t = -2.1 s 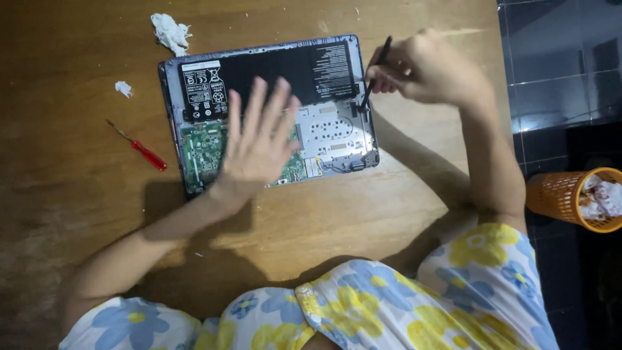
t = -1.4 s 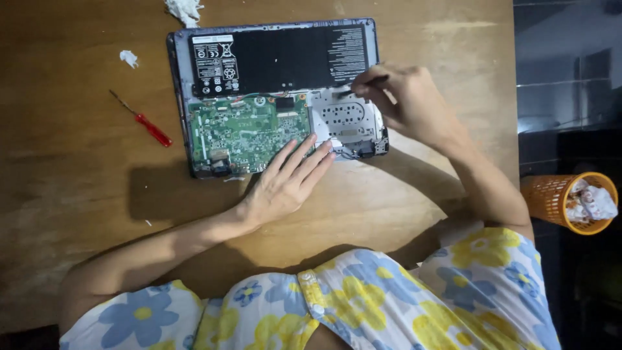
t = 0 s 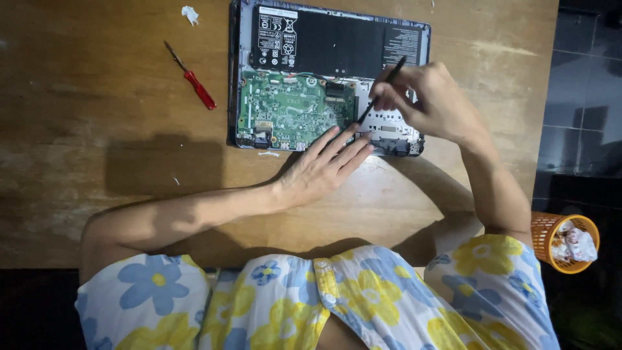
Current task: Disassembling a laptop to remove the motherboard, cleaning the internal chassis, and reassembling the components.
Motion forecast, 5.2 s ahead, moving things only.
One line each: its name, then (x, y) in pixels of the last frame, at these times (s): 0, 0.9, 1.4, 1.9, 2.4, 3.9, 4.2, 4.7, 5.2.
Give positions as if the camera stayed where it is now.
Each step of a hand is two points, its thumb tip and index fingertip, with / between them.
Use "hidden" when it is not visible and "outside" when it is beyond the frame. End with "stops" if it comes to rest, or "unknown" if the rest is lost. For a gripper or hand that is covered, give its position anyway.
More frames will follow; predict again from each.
thin black brush: (382, 90) (352, 79) (350, 79) (351, 77) (349, 80) (383, 92) (393, 103) (391, 113) (391, 119)
left hand: (339, 156)/(371, 146) (326, 98)/(324, 87) (326, 94)/(326, 84) (326, 91)/(330, 87) (326, 95)/(325, 89) (325, 101)/(336, 93) (325, 101)/(338, 88) stops
right hand: (380, 85)/(375, 86) (345, 91)/(353, 87) (345, 89)/(349, 86) (346, 84)/(349, 83) (341, 87)/(348, 89) (385, 90)/(380, 95) (386, 100)/(380, 106) (393, 100)/(387, 107) (390, 116)/(384, 123)

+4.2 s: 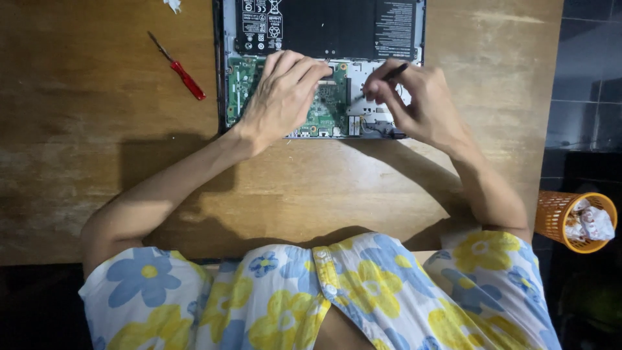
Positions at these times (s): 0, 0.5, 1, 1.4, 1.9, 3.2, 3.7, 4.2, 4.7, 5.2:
thin black brush: (382, 81) (380, 92) (381, 98) (387, 80) (395, 69) (415, 72) (426, 73) (411, 91) (420, 99) (445, 87)
right hand: (374, 78)/(369, 85) (382, 78)/(376, 86) (379, 95)/(375, 103) (387, 81)/(379, 85) (401, 54)/(395, 67) (416, 62)/(409, 73) (427, 67)/(422, 73) (417, 78)/(408, 89) (427, 96)/(417, 101) (449, 82)/(443, 91)

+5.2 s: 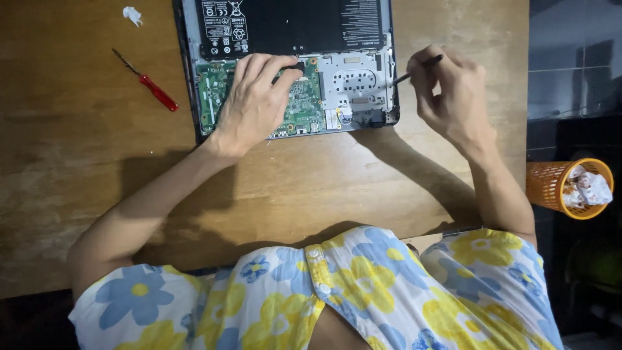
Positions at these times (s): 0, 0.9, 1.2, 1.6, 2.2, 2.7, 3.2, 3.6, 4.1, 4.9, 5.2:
thin black brush: (413, 72) (402, 125) (372, 144) (376, 150) (348, 158) (340, 162) (338, 172) (328, 170) (324, 168) (255, 132) (248, 136)
left hand: (279, 85)/(296, 72) (299, 134)/(310, 118) (291, 131)/(305, 116) (286, 131)/(305, 117) (285, 132)/(305, 117) (283, 133)/(305, 119) (282, 135)/(306, 118) (293, 136)/(291, 107) (243, 143)/(209, 97) (247, 147)/(187, 85) (247, 148)/(186, 85)
right hand: (416, 66)/(412, 76) (391, 129)/(386, 133) (371, 148)/(367, 148) (369, 154)/(365, 155) (355, 178)/(347, 167) (342, 182)/(333, 169) (337, 184)/(334, 177) (336, 179)/(326, 173) (332, 173)/(325, 170) (251, 135)/(248, 139) (244, 143)/(241, 141)

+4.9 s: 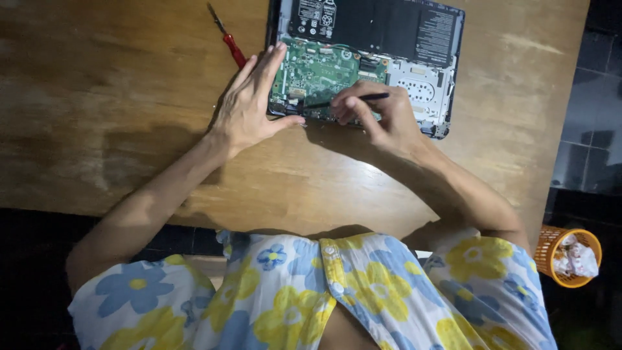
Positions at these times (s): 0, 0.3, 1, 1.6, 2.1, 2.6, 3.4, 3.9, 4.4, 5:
thin black brush: (344, 101) (329, 106) (317, 66) (275, 13) outside outside outside outside outside (475, 11)
left hand: (306, 123)/(280, 49) (306, 125)/(279, 49) (305, 122)/(271, 44) (300, 114)/(260, 43) (303, 113)/(257, 36) (298, 108)/(289, 58) (298, 107)/(292, 61) (298, 106)/(291, 60) (298, 106)/(297, 67) (292, 49)/(297, 18)
right hand: (344, 101)/(331, 108) (326, 111)/(319, 110) (308, 66)/(300, 75) (259, 23)/(284, 39) outside/(288, 6) outside outside unknown

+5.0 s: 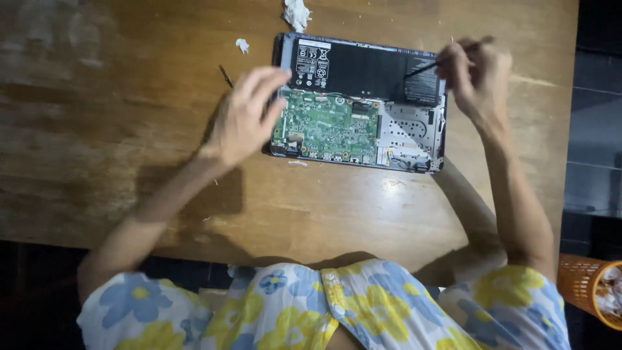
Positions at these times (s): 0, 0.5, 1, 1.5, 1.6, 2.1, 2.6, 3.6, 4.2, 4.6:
thin black brush: (448, 58) (497, 79) (496, 76) (496, 78) (497, 77) (494, 79) (493, 78) (495, 77) (313, 61) (296, 49)
large crumpled white tissue: (296, 14) (301, 13) (382, 62) (419, 78) (443, 89) (347, 45) (336, 81) (281, 24) (253, 24) (253, 24)
left hand: (286, 99)/(290, 74) (300, 15)/(302, 6) (379, 64)/(377, 71) (419, 73)/(408, 82) (433, 82)/(428, 92) (343, 49)/(342, 55) (330, 72)/(328, 90) (277, 30)/(281, 32) (257, 36)/(278, 13) (269, 80)/(269, 51)
right hand: (455, 40)/(442, 55) (524, 72)/(502, 76) (520, 70)/(497, 75) (524, 71)/(500, 75) (523, 71)/(499, 75) (519, 71)/(496, 76) (516, 71)/(495, 77) (518, 71)/(497, 75) (314, 61)/(309, 63) (289, 46)/(293, 57)

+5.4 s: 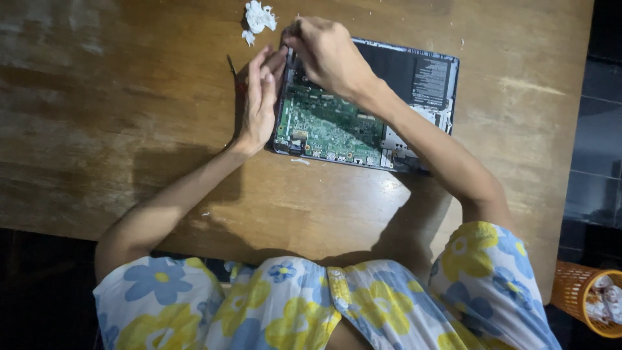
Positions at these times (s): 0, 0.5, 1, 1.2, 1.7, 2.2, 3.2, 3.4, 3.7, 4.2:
thin black brush: (292, 37) (351, 55) (404, 88) (412, 102) (427, 110) (432, 109) (420, 62) (413, 41) (397, 34) (339, 16)
left hand: (268, 76)/(270, 48) (290, 93)/(296, 63) (291, 92)/(308, 79) (292, 91)/(309, 81) (294, 90)/(309, 83) (293, 90)/(309, 86) (292, 92)/(308, 86) (291, 93)/(307, 87) (292, 93)/(305, 85) (279, 86)/(278, 61)
right hand: (289, 40)/(296, 53) (339, 61)/(343, 73) (401, 84)/(403, 91) (411, 92)/(409, 101) (424, 104)/(418, 109) (432, 109)/(429, 113) (421, 56)/(414, 61) (409, 40)/(401, 48) (391, 35)/(381, 47) (339, 14)/(334, 24)

